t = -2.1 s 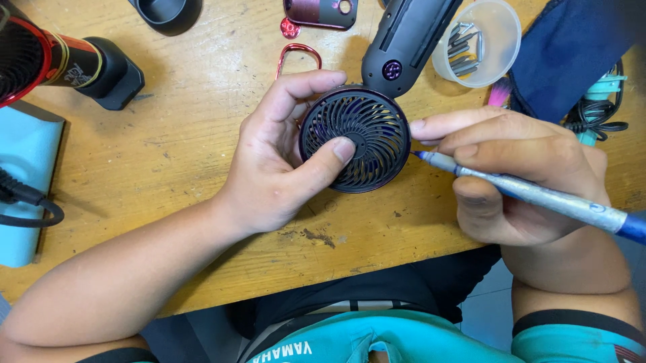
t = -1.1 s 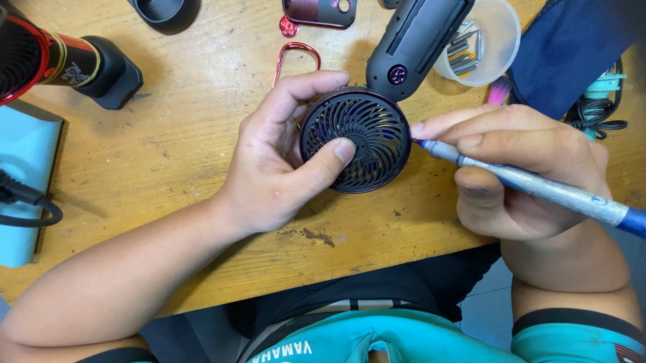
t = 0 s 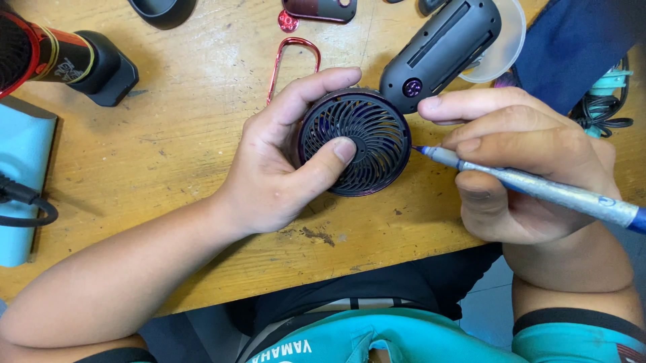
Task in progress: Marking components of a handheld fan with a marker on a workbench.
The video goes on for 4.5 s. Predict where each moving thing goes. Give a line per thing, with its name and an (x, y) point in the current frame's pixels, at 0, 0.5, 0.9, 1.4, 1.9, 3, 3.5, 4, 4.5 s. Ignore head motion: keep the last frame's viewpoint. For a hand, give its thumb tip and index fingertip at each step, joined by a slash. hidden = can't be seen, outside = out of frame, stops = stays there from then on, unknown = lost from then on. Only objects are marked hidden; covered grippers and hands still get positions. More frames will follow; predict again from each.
black handheld fan: (373, 123) (373, 123) (374, 122) (372, 124) (389, 162) (377, 194) (380, 207) (371, 200) (360, 188)
blue and silver marker: (540, 188) (539, 188) (540, 182) (536, 184) (561, 130) (565, 154) (552, 160) (543, 171) (535, 168)
left hand: (349, 147)/(353, 73) (349, 149)/(353, 73) (350, 148)/(352, 75) (347, 149)/(350, 81) (353, 169)/(388, 120) (336, 244)/(379, 167) (336, 261)/(384, 170) (348, 267)/(379, 139) (360, 259)/(361, 103)
right hand: (447, 180)/(465, 152) (447, 179)/(466, 154) (447, 176)/(465, 150) (445, 179)/(460, 156) (503, 106)/(512, 60) (491, 143)/(492, 98) (475, 172)/(477, 134) (442, 185)/(457, 157) (427, 180)/(448, 153)

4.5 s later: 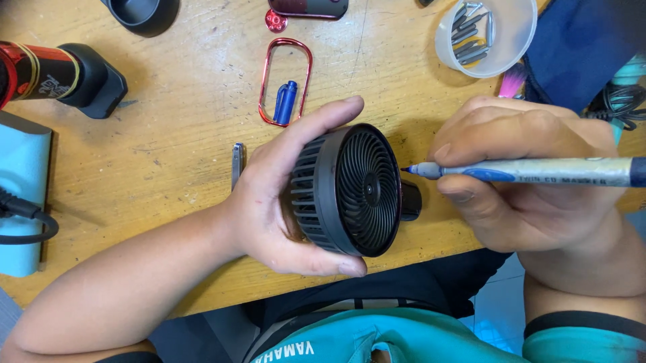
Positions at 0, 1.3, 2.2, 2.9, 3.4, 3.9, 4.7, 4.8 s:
blue and silver marker: (545, 171) (529, 183) stops
left hand: (358, 268)/(353, 103) (358, 270)/(350, 102) (354, 272)/(355, 107) (351, 272)/(360, 111) (348, 273)/(362, 115) stops
right hand: (427, 184)/(448, 155) (412, 192)/(434, 167) (414, 195)/(435, 166) (415, 198)/(435, 166) (411, 198)/(433, 168) (415, 192)/(440, 163) (416, 188)/(440, 155) (411, 189)/(438, 158)

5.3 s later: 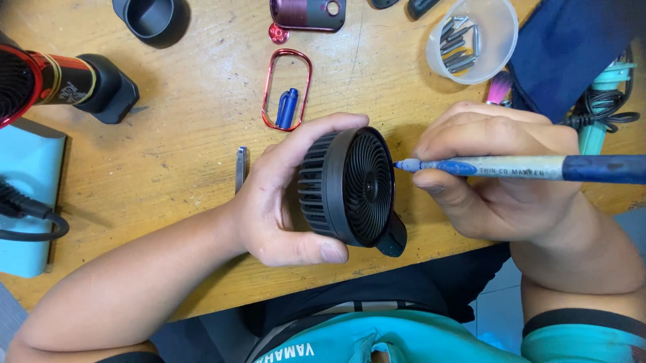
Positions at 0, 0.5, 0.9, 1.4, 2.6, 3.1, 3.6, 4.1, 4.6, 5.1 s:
black handheld fan: (353, 196) (351, 197) (351, 198) (355, 201) (353, 202) (352, 205) (350, 207) stops
left hand: (338, 253)/(359, 119) (338, 256)/(357, 119) (338, 256)/(358, 120) (342, 259)/(362, 124) (336, 255)/(361, 123) (332, 257)/(363, 129) (325, 251)/(366, 131) (321, 249)/(367, 135) (313, 239)/(364, 131) (310, 237)/(369, 129)
right hand: (407, 184)/(423, 152) (406, 185)/(422, 157) (406, 188)/(425, 154) (412, 184)/(431, 153) (416, 177)/(434, 142) (414, 183)/(433, 150) (413, 187)/(433, 153) (414, 186)/(435, 153) (413, 179)/(440, 148) (413, 173)/(439, 144)

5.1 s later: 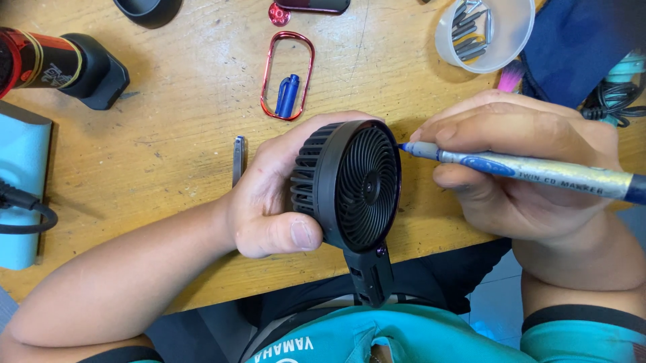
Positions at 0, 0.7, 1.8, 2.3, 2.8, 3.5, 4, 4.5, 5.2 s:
blue and silver marker: (540, 171) (539, 176) (540, 175) (538, 172) (539, 171) (530, 182) (535, 171) stops
left hand: (314, 237)/(375, 123) (313, 234)/(375, 131) (308, 220)/(378, 147) (303, 200)/(368, 170) (306, 197)/(366, 176) (309, 201)/(373, 164) (310, 195)/(371, 172) (303, 181)/(356, 186) (300, 169)/(346, 191)
right hand: (421, 170)/(450, 140) (419, 178)/(445, 145) (418, 177)/(442, 142) (417, 172)/(442, 142) (420, 166)/(445, 141) (408, 173)/(438, 142) (417, 165)/(444, 139) (418, 163)/(448, 141) (417, 169)/(447, 140)

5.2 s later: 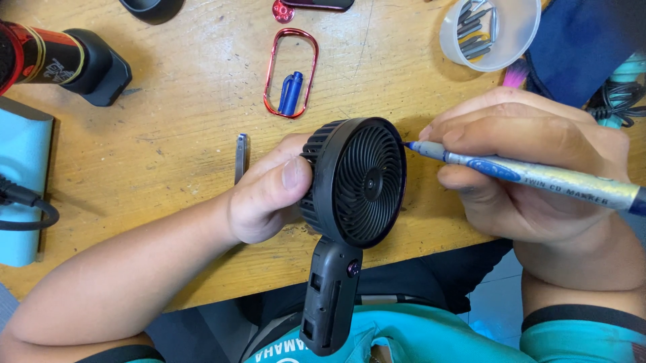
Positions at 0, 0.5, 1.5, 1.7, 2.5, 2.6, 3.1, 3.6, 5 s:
blue and silver marker: (542, 176) (545, 177) (540, 193) (538, 199) (534, 215) (534, 215) (530, 226) (559, 182) (526, 200)
left hand: (304, 168)/(349, 190) (301, 166)/(351, 184) (301, 166)/(354, 178) (301, 167)/(350, 182) (301, 163)/(348, 184) (299, 165)/(351, 180) (299, 162)/(349, 182) (296, 165)/(342, 186) (305, 159)/(343, 190)
right hand: (422, 169)/(453, 140) (426, 175)/(455, 141) (420, 192)/(450, 162) (416, 197)/(446, 169) (418, 206)/(443, 183) (420, 204)/(445, 184) (414, 222)/(435, 197) (455, 188)/(488, 156) (409, 181)/(444, 150)

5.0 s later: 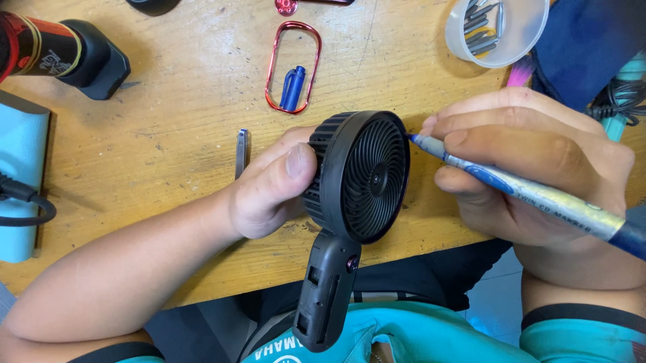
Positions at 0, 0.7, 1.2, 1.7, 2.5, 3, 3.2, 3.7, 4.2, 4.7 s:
black handheld fan: (351, 204) (354, 204) (352, 197) (352, 193) (347, 196) (347, 199) (355, 199) (353, 165) (333, 166) (336, 173)
blue and silver marker: (537, 198) (537, 187) (529, 214) (528, 215) (548, 182) (464, 135) (463, 147) (458, 128) (601, 134) (563, 177)
left hand: (309, 155)/(346, 186) (310, 154)/(346, 189) (311, 145)/(340, 191) (308, 138)/(334, 186) (302, 134)/(349, 187) (314, 111)/(388, 166) (302, 105)/(379, 216) (378, 232)/(343, 82) (348, 227)/(339, 71) (354, 222)/(333, 72)
right hand: (414, 177)/(451, 146) (417, 165)/(449, 143) (414, 159)/(434, 145) (414, 158)/(432, 146) (421, 160)/(456, 135) (391, 257)/(445, 115) (396, 235)/(437, 125) (390, 218)/(441, 74) (470, 213)/(526, 110) (457, 165)/(487, 145)

